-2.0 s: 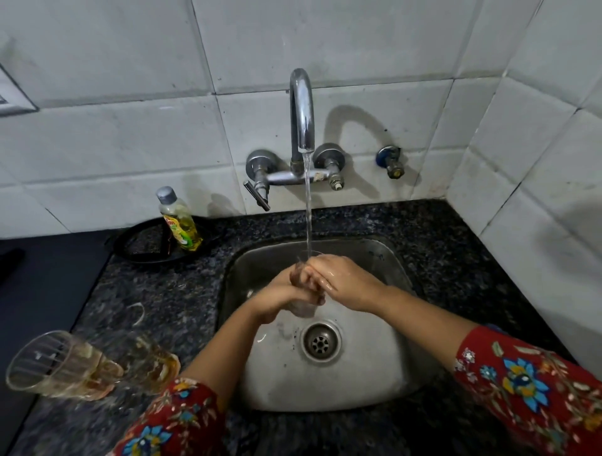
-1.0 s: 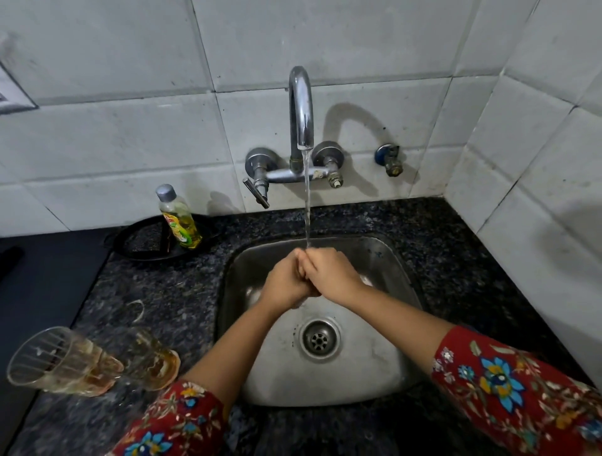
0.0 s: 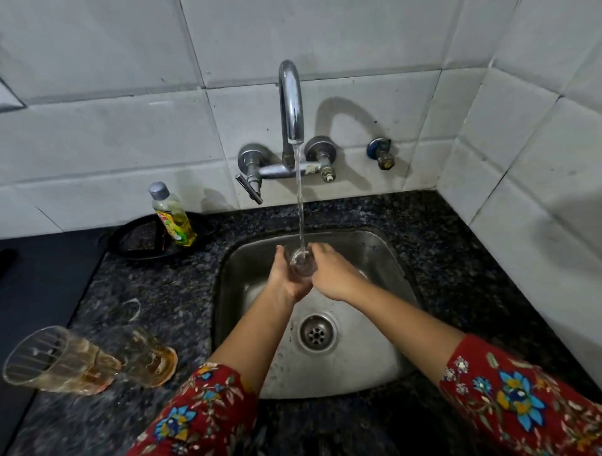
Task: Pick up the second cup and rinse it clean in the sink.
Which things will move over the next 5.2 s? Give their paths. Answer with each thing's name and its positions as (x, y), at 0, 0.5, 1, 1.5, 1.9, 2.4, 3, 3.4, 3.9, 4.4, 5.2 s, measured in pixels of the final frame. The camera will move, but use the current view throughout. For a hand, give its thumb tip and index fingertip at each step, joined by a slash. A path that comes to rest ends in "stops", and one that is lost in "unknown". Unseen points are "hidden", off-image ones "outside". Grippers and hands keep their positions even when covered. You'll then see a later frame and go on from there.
small clear drinking glass: (302, 263) (297, 250) (306, 262) (300, 262) (302, 260) (296, 266) (295, 276) (297, 254) (298, 265) (304, 261) (330, 245)
left hand: (285, 244)/(317, 253) (315, 238)/(302, 242) (310, 249)/(323, 246) (306, 284)/(314, 252) (314, 278)/(317, 254) (304, 299)/(311, 273) (292, 253)/(310, 269) (302, 236)/(304, 246) (269, 198)/(236, 181) (272, 201)/(249, 177) (291, 269)/(289, 247)
right hand: (314, 271)/(310, 241) (300, 282)/(313, 249) (295, 284)/(292, 283) (326, 260)/(298, 253) (312, 278)/(301, 279) (313, 272)/(306, 279) (299, 264)/(291, 261) (304, 277)/(302, 251) (284, 279)/(301, 242) (291, 282)/(303, 236) (316, 264)/(325, 228)

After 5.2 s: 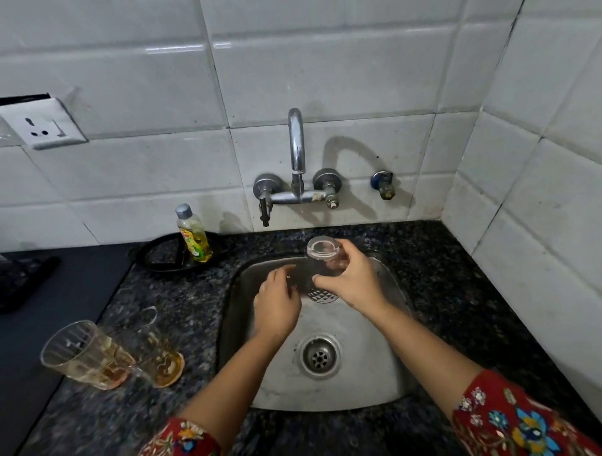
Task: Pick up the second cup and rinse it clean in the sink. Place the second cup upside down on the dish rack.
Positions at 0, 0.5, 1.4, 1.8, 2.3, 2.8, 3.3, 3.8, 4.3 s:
small clear drinking glass: (326, 262) (321, 266) outside outside outside outside outside stops
tall clear drinking glass: (152, 356) (152, 356) (152, 356) (152, 356) (152, 356) (152, 356) (152, 356) (152, 356) (172, 334)
left hand: (292, 284)/(291, 264) (283, 288)/(280, 275) outside outside outside outside outside (22, 319)/(22, 302) (94, 317)/(98, 298)
right hand: (312, 279)/(322, 247) (308, 283)/(319, 249) outside outside outside outside outside (98, 310)/(110, 289) (150, 354)/(169, 312)

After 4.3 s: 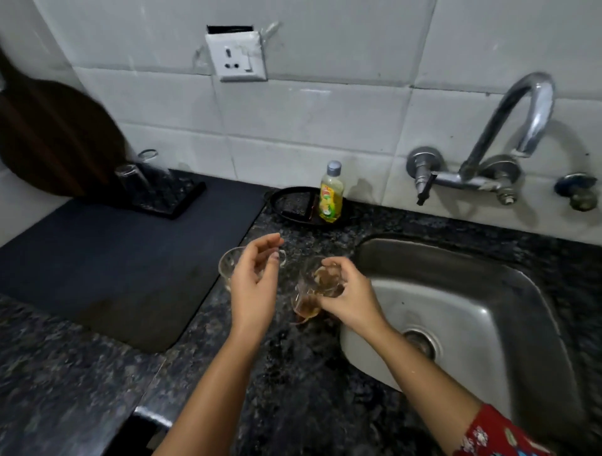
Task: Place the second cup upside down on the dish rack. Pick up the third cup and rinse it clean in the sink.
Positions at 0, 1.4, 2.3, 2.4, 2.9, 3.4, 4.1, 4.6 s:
tall clear drinking glass: (315, 287) (459, 292) (421, 302) (423, 298) (431, 299) (428, 298) (429, 297) (423, 299)
left hand: (274, 252)/(280, 237) (425, 283)/(424, 242) (428, 324)/(443, 290) (424, 320)/(440, 289) (444, 319)/(443, 296) (440, 322)/(454, 290) (449, 324)/(454, 290) (424, 322)/(426, 295)
right hand: (303, 299)/(320, 266) (452, 304)/(471, 272) (432, 310)/(424, 307) (435, 305)/(436, 307) (445, 318)/(440, 315) (454, 306)/(450, 306) (449, 300)/(442, 300) (426, 316)/(407, 310)

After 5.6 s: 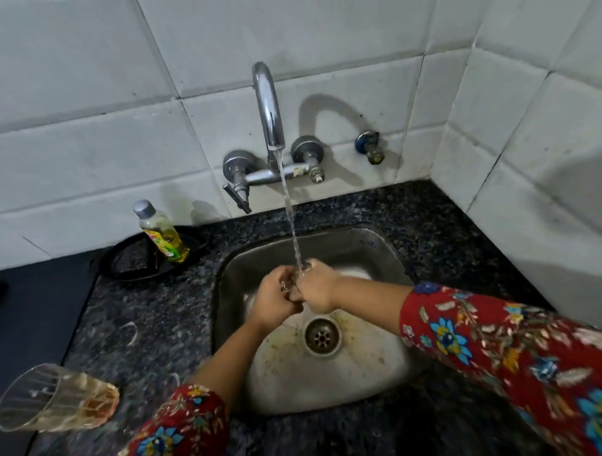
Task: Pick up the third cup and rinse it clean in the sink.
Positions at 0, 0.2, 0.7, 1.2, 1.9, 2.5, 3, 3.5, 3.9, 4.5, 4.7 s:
tall clear drinking glass: (293, 286) (292, 287) (295, 284) (303, 277) (297, 281) (287, 321) (294, 275) (297, 290) (293, 281) (293, 271) (291, 271)
left hand: (303, 299)/(300, 273) (303, 309)/(300, 278) (310, 304)/(307, 275) (311, 296)/(305, 269) (305, 295)/(294, 269) (305, 320)/(294, 297) (288, 254)/(310, 259) (310, 301)/(315, 279) (308, 293)/(313, 271) (313, 277)/(301, 255) (314, 283)/(313, 260)
right hand: (297, 294)/(297, 297) (308, 292)/(308, 297) (317, 287)/(314, 292) (312, 297)/(308, 312) (305, 300)/(298, 309) (308, 288)/(298, 286) (296, 296)/(299, 254) (297, 265)/(302, 270) (301, 259)/(307, 268) (295, 245)/(288, 255) (301, 255)/(290, 247)

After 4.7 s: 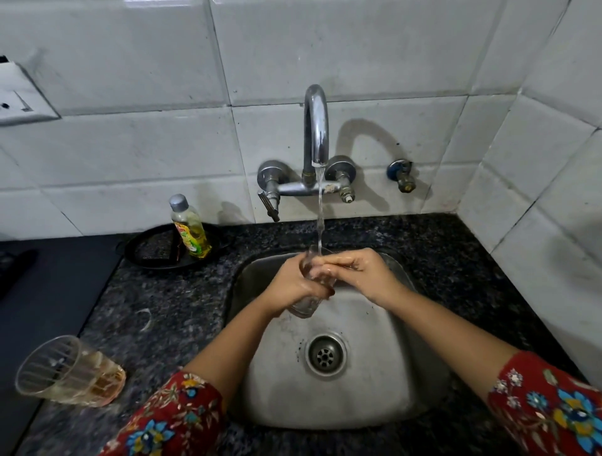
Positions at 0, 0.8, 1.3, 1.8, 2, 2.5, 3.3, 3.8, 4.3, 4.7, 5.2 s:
tall clear drinking glass: (311, 284) (313, 275) (312, 287) (310, 288) (320, 275) (305, 300) (312, 278) (307, 271) (331, 286) (316, 277) (318, 281)
left hand: (332, 300)/(334, 276) (331, 281)/(322, 257) (330, 298)/(337, 269) (327, 298)/(332, 278) (335, 291)/(319, 269) (321, 277)/(309, 274) (300, 247)/(323, 262) (316, 254)/(323, 264) (343, 298)/(349, 272) (317, 307)/(326, 272) (321, 310)/(327, 275)
right hand: (323, 270)/(314, 260) (319, 255)/(312, 252) (322, 267)/(312, 265) (321, 264)/(311, 263) (314, 258)/(314, 273) (302, 256)/(298, 273) (328, 274)/(320, 258) (303, 301)/(304, 297) (326, 323)/(318, 288) (352, 286)/(321, 269) (332, 288)/(318, 296)

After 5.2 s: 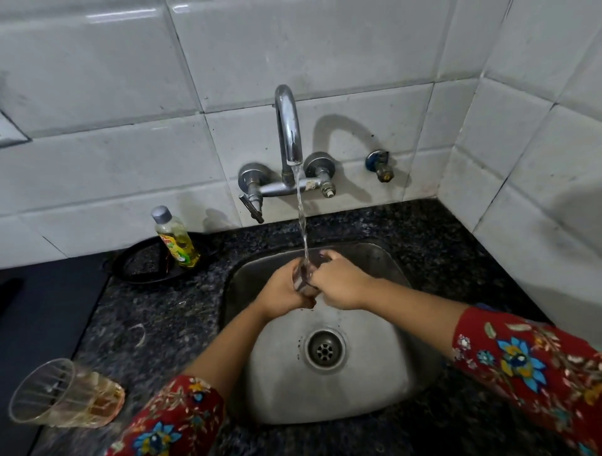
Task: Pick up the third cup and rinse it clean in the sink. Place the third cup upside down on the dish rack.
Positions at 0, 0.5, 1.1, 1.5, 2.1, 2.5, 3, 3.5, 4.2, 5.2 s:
tall clear drinking glass: (308, 277) (326, 278) (332, 284) (335, 316) (333, 315) (254, 304) outside outside outside outside
left hand: (313, 305)/(316, 270) (323, 297)/(313, 261) (277, 246)/(249, 199) (301, 305)/(303, 299) (303, 327)/(305, 320) (196, 306)/(198, 292) outside outside outside outside
right hand: (321, 283)/(309, 292) (308, 281)/(325, 253) (327, 310)/(332, 264) (353, 332)/(326, 290) (345, 308)/(312, 288) (247, 307)/(251, 284) outside outside outside (31, 326)/outside

